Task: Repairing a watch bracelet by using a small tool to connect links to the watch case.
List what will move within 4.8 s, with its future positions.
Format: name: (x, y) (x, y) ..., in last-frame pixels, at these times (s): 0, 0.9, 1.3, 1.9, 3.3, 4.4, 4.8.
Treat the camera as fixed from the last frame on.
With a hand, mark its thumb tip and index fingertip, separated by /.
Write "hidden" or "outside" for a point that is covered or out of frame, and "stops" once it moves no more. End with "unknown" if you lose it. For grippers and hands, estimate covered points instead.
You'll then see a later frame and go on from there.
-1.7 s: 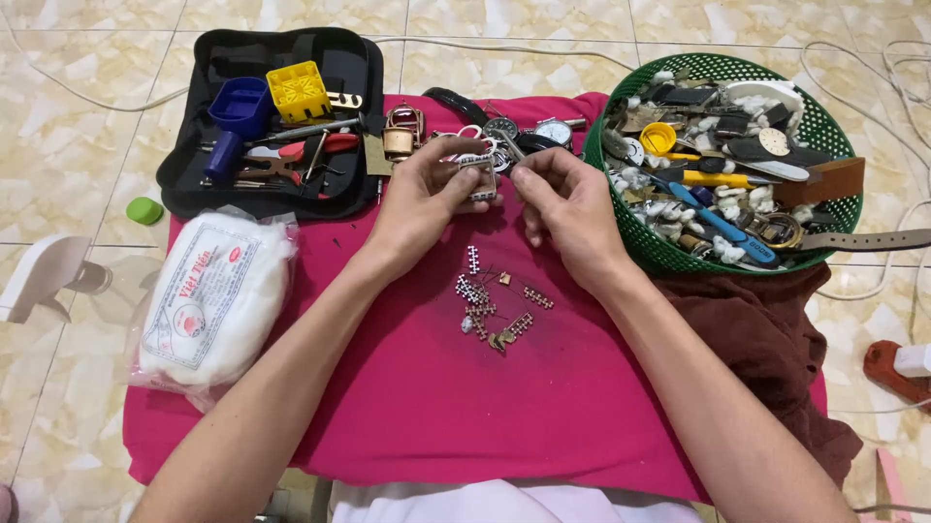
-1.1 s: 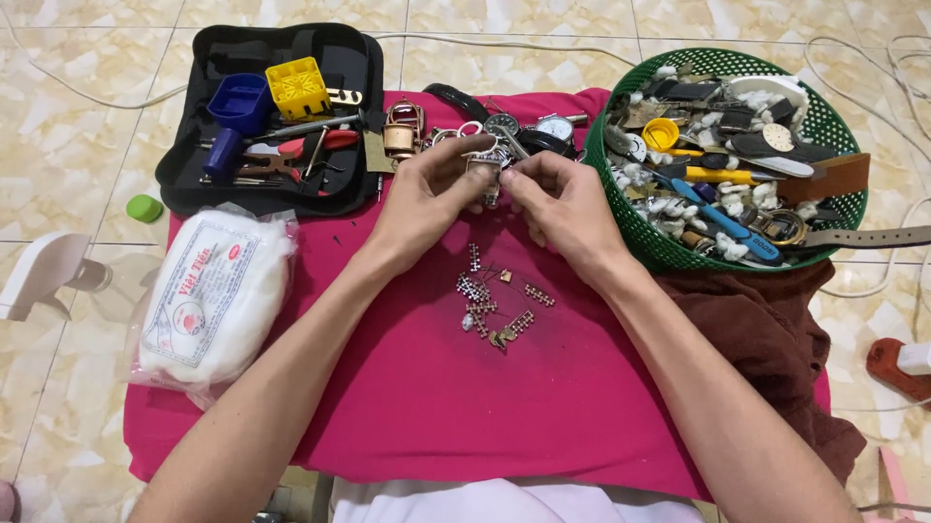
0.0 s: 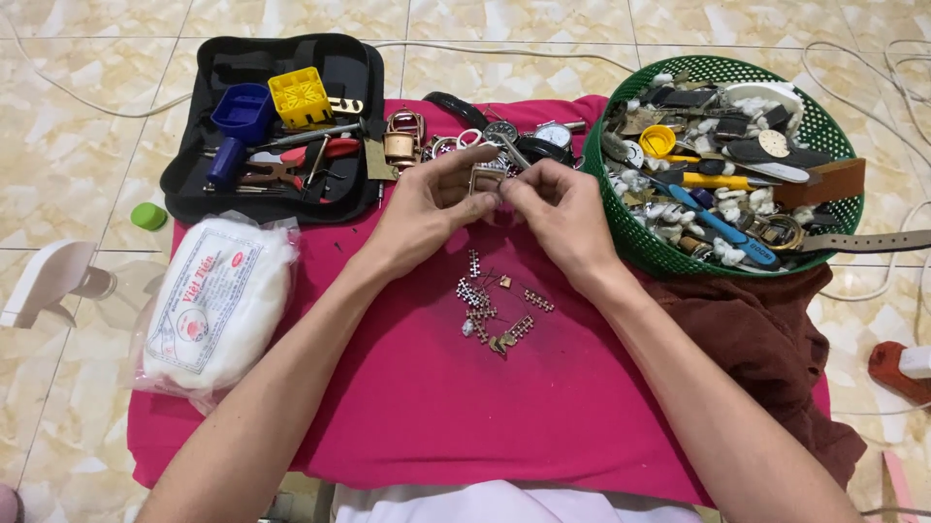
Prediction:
left hand: (499, 205)/(499, 149) (471, 168)/(487, 160) (471, 167)/(488, 161) (472, 172)/(477, 133) (490, 209)/(498, 155) stops
right hand: (506, 187)/(505, 196) (506, 190)/(506, 201) (494, 202)/(495, 208) (516, 185)/(512, 189) (507, 194)/(502, 191) stops

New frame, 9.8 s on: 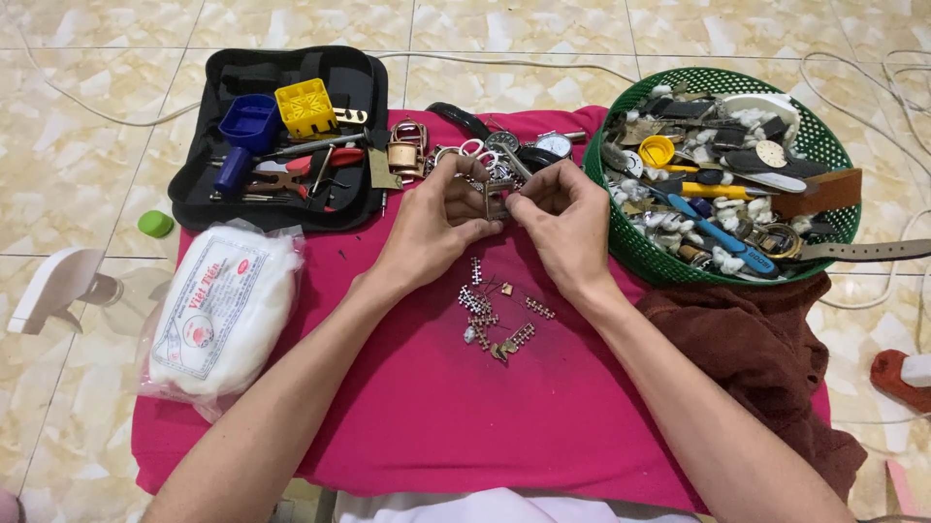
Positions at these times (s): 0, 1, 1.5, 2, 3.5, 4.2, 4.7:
left hand: (493, 231)/(486, 176) (497, 228)/(487, 173) (494, 231)/(491, 176) (492, 232)/(486, 174) (493, 233)/(494, 175) (495, 208)/(500, 167) (489, 195)/(497, 169)

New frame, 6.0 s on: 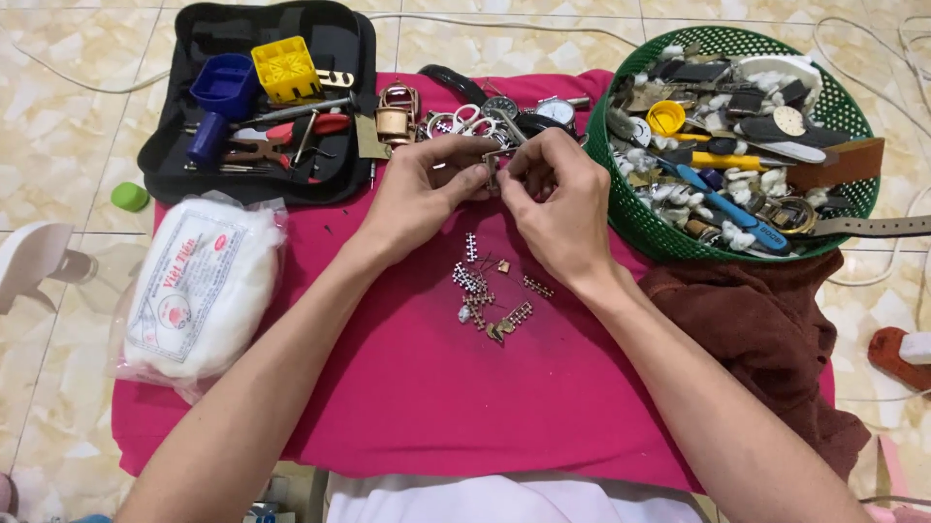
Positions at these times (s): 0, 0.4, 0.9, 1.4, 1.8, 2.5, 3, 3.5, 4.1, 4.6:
left hand: (485, 167)/(496, 137) (489, 172)/(499, 142) (487, 172)/(497, 148) (483, 163)/(495, 139) (485, 170)/(493, 145) (484, 173)/(495, 150) (482, 172)/(493, 148) (489, 181)/(497, 156) (488, 173)/(495, 148) (490, 181)/(497, 157)

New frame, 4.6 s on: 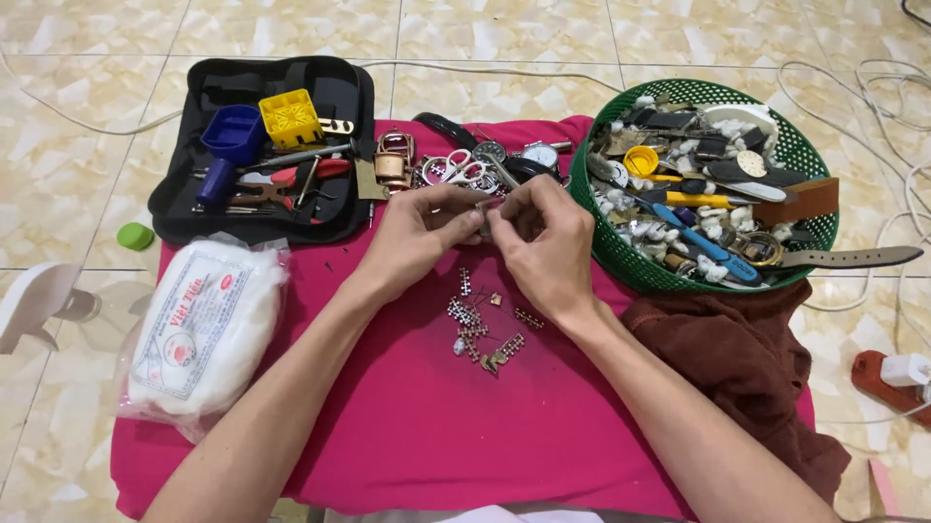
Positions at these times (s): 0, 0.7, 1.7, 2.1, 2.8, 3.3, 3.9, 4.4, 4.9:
left hand: (478, 219)/(483, 198) (473, 219)/(479, 195) (478, 222)/(477, 202) (471, 225)/(478, 208) stops
right hand: (495, 215)/(503, 217) (496, 215)/(502, 217) (492, 236)/(487, 218) (546, 466)/(547, 461) (739, 435)/(749, 442) (737, 434)/(754, 438) (728, 440)/(745, 433) (769, 438)/(772, 442) (750, 455)/(752, 433)

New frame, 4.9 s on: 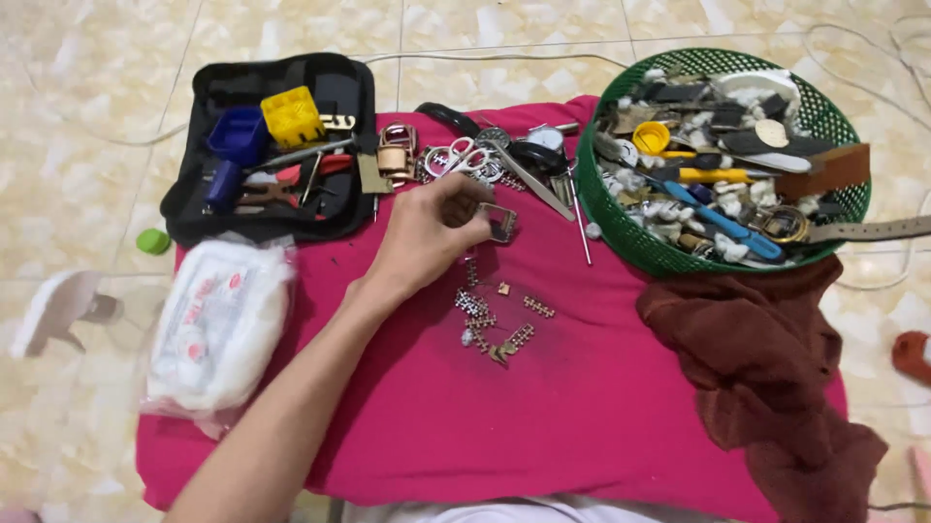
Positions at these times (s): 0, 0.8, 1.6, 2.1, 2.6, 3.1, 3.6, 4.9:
rectangular silver watch case: (498, 222) (475, 202) (488, 200) (489, 186) (488, 203) (489, 217) stops
left hand: (485, 222)/(488, 204) (472, 204)/(475, 183) (477, 192)/(487, 173) (473, 179)/(477, 162) (479, 190)/(485, 172) (472, 199)/(489, 186) (483, 216)/(482, 195) (461, 218)/(469, 206)
right hand: (770, 454)/(772, 432) (482, 213)/(485, 202) (505, 198)/(501, 190) (507, 182)/(503, 177) (503, 198)/(504, 185) (504, 197)/(492, 192) (505, 197)/(496, 184) (494, 203)/(486, 205)

